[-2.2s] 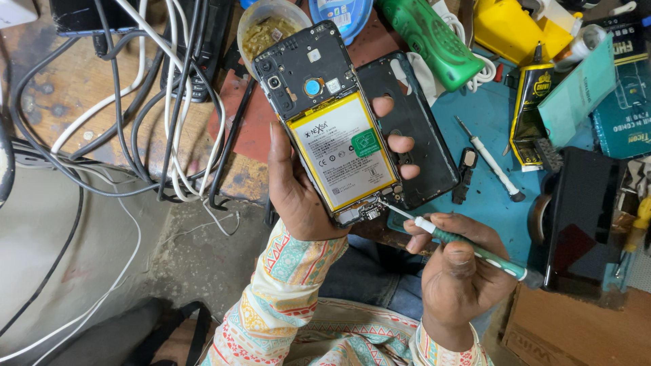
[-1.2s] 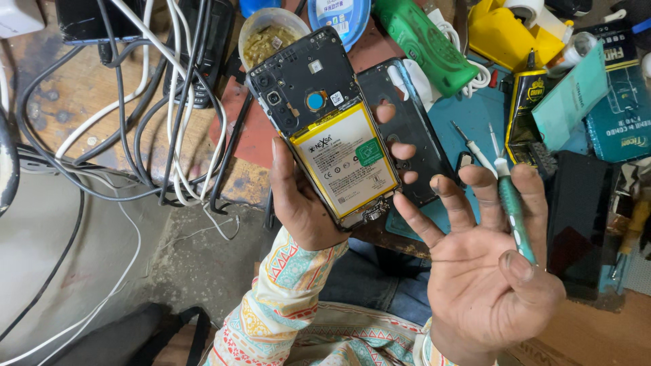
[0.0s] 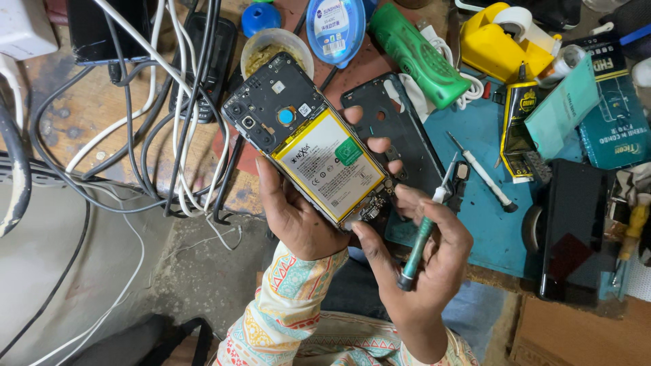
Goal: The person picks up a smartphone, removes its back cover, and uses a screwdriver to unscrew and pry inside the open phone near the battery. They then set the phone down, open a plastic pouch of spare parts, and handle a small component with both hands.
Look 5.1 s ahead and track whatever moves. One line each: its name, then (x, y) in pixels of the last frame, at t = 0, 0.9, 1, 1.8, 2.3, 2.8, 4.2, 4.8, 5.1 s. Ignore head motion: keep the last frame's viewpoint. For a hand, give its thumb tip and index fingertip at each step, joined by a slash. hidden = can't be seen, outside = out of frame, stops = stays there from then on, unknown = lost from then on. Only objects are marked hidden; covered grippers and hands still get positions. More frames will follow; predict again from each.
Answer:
opened smartphone with yellow-edged battery: (308, 140) (305, 141) (305, 143) (301, 145) (303, 142) (307, 145) (347, 132) (350, 137) (350, 139)
green-handled screwdriver: (426, 226) (456, 226) (463, 222) (516, 254) (504, 256) (495, 246) (595, 187) (580, 136) (551, 125)
small worn charging-port circuit board: (370, 209) (408, 185) (415, 182) (472, 213) (473, 219) (476, 228) stops
teal plastic spare-parts pouch: (563, 108) (563, 108) (563, 108) (563, 108) (563, 108) (563, 108) (563, 108) (553, 108) (546, 101)
left hand: (254, 161)/(325, 112) (256, 168)/(321, 116) (255, 169)/(321, 118) (244, 159)/(317, 115) (244, 153)/(315, 113) (252, 147)/(312, 112) (369, 152)/(317, 100) (354, 162)/(331, 123) (352, 160)/(335, 127)
right hand: (360, 233)/(428, 200) (409, 211)/(458, 201) (417, 207)/(466, 199) (472, 234)/(518, 235) (465, 241)/(508, 236) (437, 234)/(493, 225) (547, 182)/(566, 175) (533, 122)/(584, 115) (530, 116)/(569, 105)

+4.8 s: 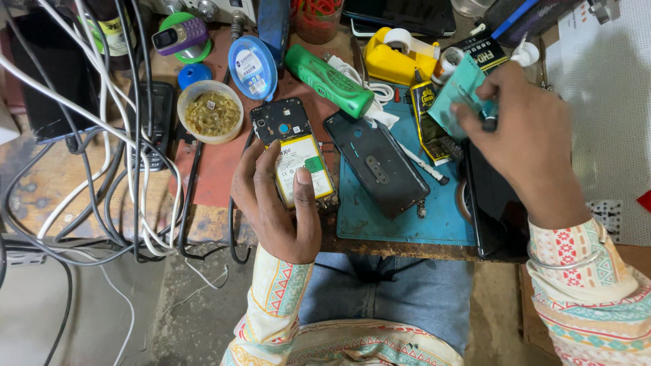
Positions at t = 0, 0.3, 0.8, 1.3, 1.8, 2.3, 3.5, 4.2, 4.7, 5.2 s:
green-handled screwdriver: (490, 114) (470, 110) (475, 106) (603, 93) (510, 98) (455, 87) stops
teal plastic spare-parts pouch: (458, 96) (455, 91) (461, 88) (491, 145) (413, 202) (439, 312) (387, 254) (382, 269) (379, 273) (371, 271)
left hand: (301, 175)/(275, 146) (299, 174)/(279, 149) (297, 179)/(285, 158) (343, 216)/(306, 171) (386, 232)/(394, 217) (401, 316)/(408, 308) (328, 264)/(327, 264) (330, 272)/(324, 273) (335, 269)/(327, 282) (325, 264)/(320, 282)
right hand: (451, 110)/(486, 96) (451, 106)/(476, 91) (459, 106)/(482, 87) (551, 124)/(586, 103) (466, 125)/(506, 85) (453, 321)/(447, 292) (437, 262)/(441, 256) (410, 277)/(400, 259) (405, 293)/(400, 267) (408, 288)/(393, 270)

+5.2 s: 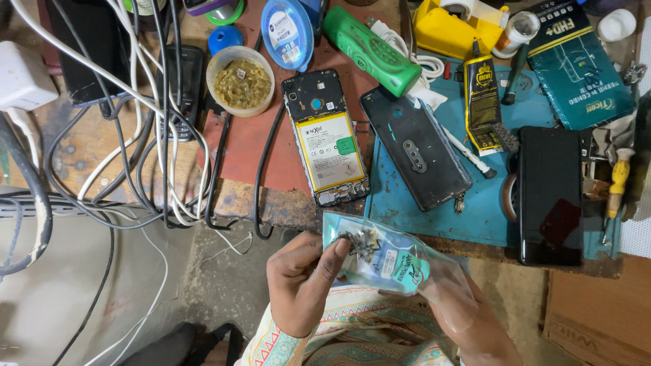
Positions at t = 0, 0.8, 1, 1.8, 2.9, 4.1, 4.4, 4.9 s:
teal plastic spare-parts pouch: (392, 259) (387, 261) (389, 262) (387, 261) (325, 233) (270, 148) stops
small spare charging-port circuit board: hidden hidden hidden hidden (429, 246) (391, 255) (386, 263) (330, 210)
left hand: (345, 247)/(339, 264) (349, 254)/(348, 251) (351, 255)/(349, 259) (349, 262)/(352, 261) (286, 249)/(291, 239) (305, 243)/(283, 222) (374, 275)/(372, 251) (314, 223)/(305, 212)
right hand: (428, 277)/(414, 256) (398, 283)/(396, 251) (398, 285)/(395, 250) (415, 277)/(411, 262) (452, 252)/(437, 241) (405, 267)/(402, 246) (401, 269)/(397, 251) (439, 231)/(459, 209)

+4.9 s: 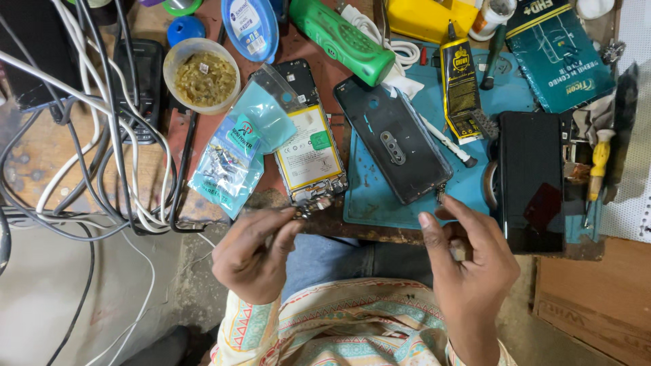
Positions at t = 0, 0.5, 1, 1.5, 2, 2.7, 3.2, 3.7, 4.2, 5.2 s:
small worn charging-port circuit board: (440, 192) (440, 192) (438, 193) (442, 195) (440, 212) (368, 211) stops
small spare charging-port circuit board: (312, 207) (316, 208) (320, 201) (327, 210) (328, 215) (331, 222) (355, 250) (356, 245) (357, 246) (360, 252)
left hand: (297, 222)/(286, 211) (303, 220)/(290, 209) (309, 218)/(297, 206) (316, 223)/(303, 213) (315, 228)/(304, 217) (322, 236)/(309, 223) (341, 259)/(336, 242) (343, 256)/(336, 237) (342, 256)/(336, 238) (347, 270)/(342, 239)
right hand: (424, 223)/(443, 200) (420, 215)/(458, 191) (430, 208)/(467, 185) (442, 211)/(483, 186) (444, 231)/(494, 203) (382, 231)/(409, 193) (368, 263)/(376, 237) (371, 265)/(379, 243) (372, 267)/(380, 244) (376, 266)/(386, 240)

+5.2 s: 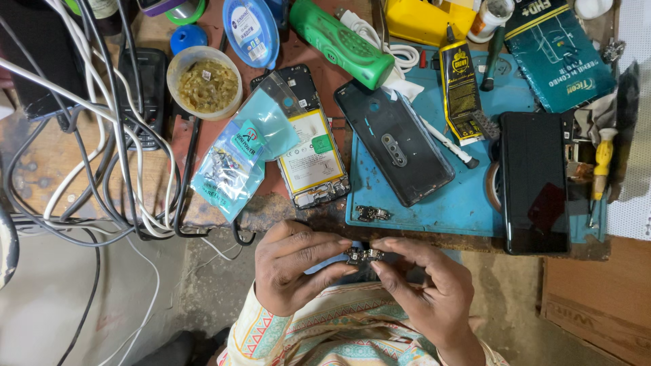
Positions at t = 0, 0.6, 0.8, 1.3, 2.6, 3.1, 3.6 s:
small spare charging-port circuit board: (363, 255) (369, 244) (372, 236) (381, 229) (357, 273) (356, 270) (359, 264)
left hand: (351, 273)/(345, 242) (356, 261)/(346, 234) (355, 257)/(342, 240) (354, 250)/(342, 241) (349, 287)/(341, 251) (347, 286)/(338, 257) (345, 279)/(335, 267)
right hand: (379, 268)/(389, 243) (378, 258)/(392, 235) (382, 249)/(394, 228) (389, 243)/(401, 220) (377, 292)/(378, 280) (374, 286)/(380, 275) (369, 282)/(387, 248)

